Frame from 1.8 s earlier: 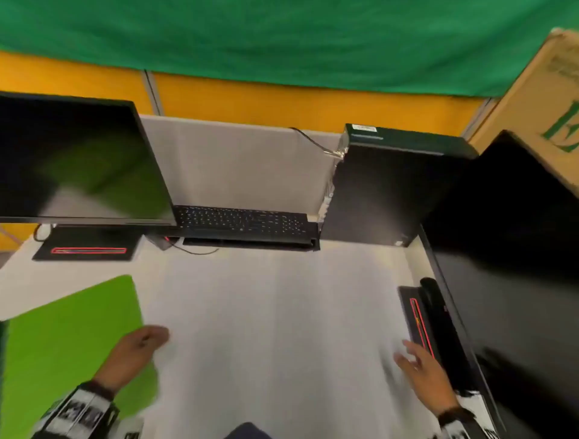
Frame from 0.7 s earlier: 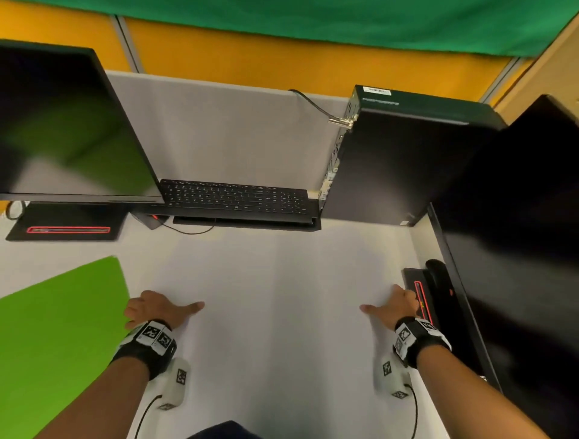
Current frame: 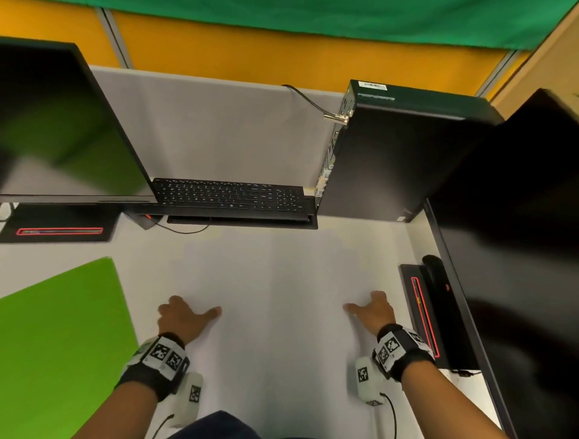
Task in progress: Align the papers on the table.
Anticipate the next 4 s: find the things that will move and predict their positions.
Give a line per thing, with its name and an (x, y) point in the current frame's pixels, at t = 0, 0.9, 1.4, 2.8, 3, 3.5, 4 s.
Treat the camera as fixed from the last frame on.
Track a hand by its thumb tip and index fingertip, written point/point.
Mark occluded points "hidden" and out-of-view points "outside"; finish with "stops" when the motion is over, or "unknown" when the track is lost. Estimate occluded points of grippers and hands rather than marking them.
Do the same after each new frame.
stack of white papers: (276, 321) (273, 324) (271, 319) (266, 327) (261, 330) (240, 326) (256, 329)
left hand: (216, 308)/(173, 304) (218, 302)/(168, 309) (220, 301)/(179, 301) (231, 299)/(227, 310) (214, 289)/(198, 306) (166, 294)/(143, 277) (200, 260)/(196, 249)
right hand: (348, 305)/(373, 296) (342, 301)/(372, 311) (332, 303)/(349, 311) (310, 319)/(318, 316) (302, 323)/(320, 315) (328, 334)/(327, 323) (336, 331)/(335, 313)

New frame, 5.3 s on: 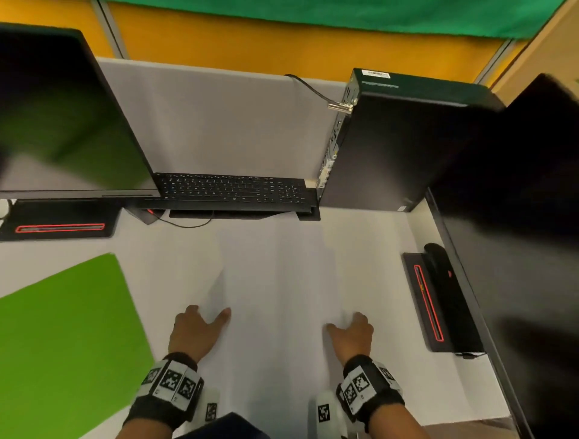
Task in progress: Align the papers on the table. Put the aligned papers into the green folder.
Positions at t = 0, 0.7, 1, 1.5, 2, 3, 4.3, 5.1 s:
stack of white papers: (273, 312) (277, 312) (279, 312) (278, 310) (265, 314) (246, 212) (279, 245) (264, 256)
left hand: (230, 308)/(198, 309) (244, 299)/(208, 306) (252, 299)/(216, 306) (260, 301)/(233, 301) (241, 309)/(218, 283) (201, 258)/(191, 217) (238, 279)/(213, 243) (187, 266)/(219, 257)
right hand: (327, 323)/(355, 311) (320, 311)/(347, 302) (313, 308)/(337, 303) (313, 308)/(334, 302) (333, 304)/(325, 294) (315, 267)/(322, 225) (315, 281)/(339, 250) (309, 293)/(323, 259)

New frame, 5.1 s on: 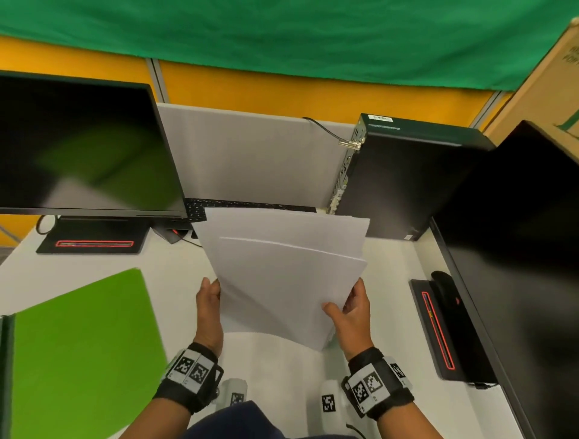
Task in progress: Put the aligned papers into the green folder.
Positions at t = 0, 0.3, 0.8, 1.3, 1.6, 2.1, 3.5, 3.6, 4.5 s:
stack of white papers: (280, 272) (278, 289) (275, 292) (302, 259) (297, 281) (300, 282) (303, 258) (303, 257) (301, 263)
left hand: (210, 278)/(239, 272) (207, 278)/(228, 266) (192, 274)/(224, 256) (262, 268)/(254, 249) (248, 267)/(252, 251) (237, 245)/(251, 250) (252, 254)/(248, 242) (257, 255)/(254, 245) (259, 277)/(255, 258)
right hand: (321, 307)/(334, 276) (318, 306)/(325, 287) (316, 308)/(321, 282) (333, 284)/(346, 267) (332, 286)/(350, 265) (384, 257)/(354, 253) (346, 265)/(361, 255) (342, 265)/(358, 255) (331, 286)/(349, 264)

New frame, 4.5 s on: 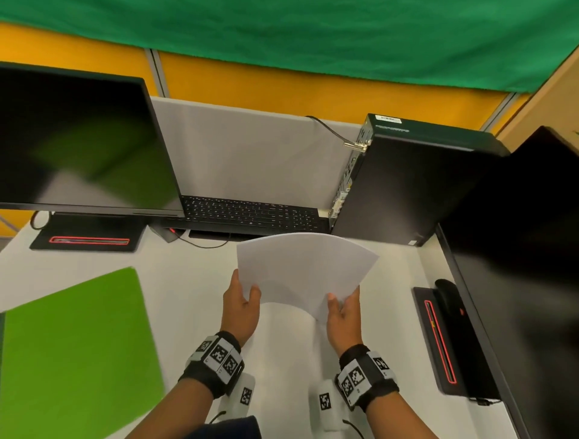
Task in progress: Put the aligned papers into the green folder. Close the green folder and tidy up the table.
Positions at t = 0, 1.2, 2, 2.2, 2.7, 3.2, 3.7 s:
stack of white papers: (300, 270) (70, 360) (73, 365) (74, 367) (109, 364) hidden hidden
green folder: (74, 355) outside outside outside outside (39, 372) (24, 386)
left hand: (256, 283)/(252, 263) outside outside outside outside (20, 426)/outside outside
right hand: (330, 294)/(350, 272) (112, 346)/(118, 329) (109, 348)/(128, 328) (113, 348)/(127, 333) (100, 348)/(93, 353) (145, 328)/(143, 333) (142, 348)/(136, 355)

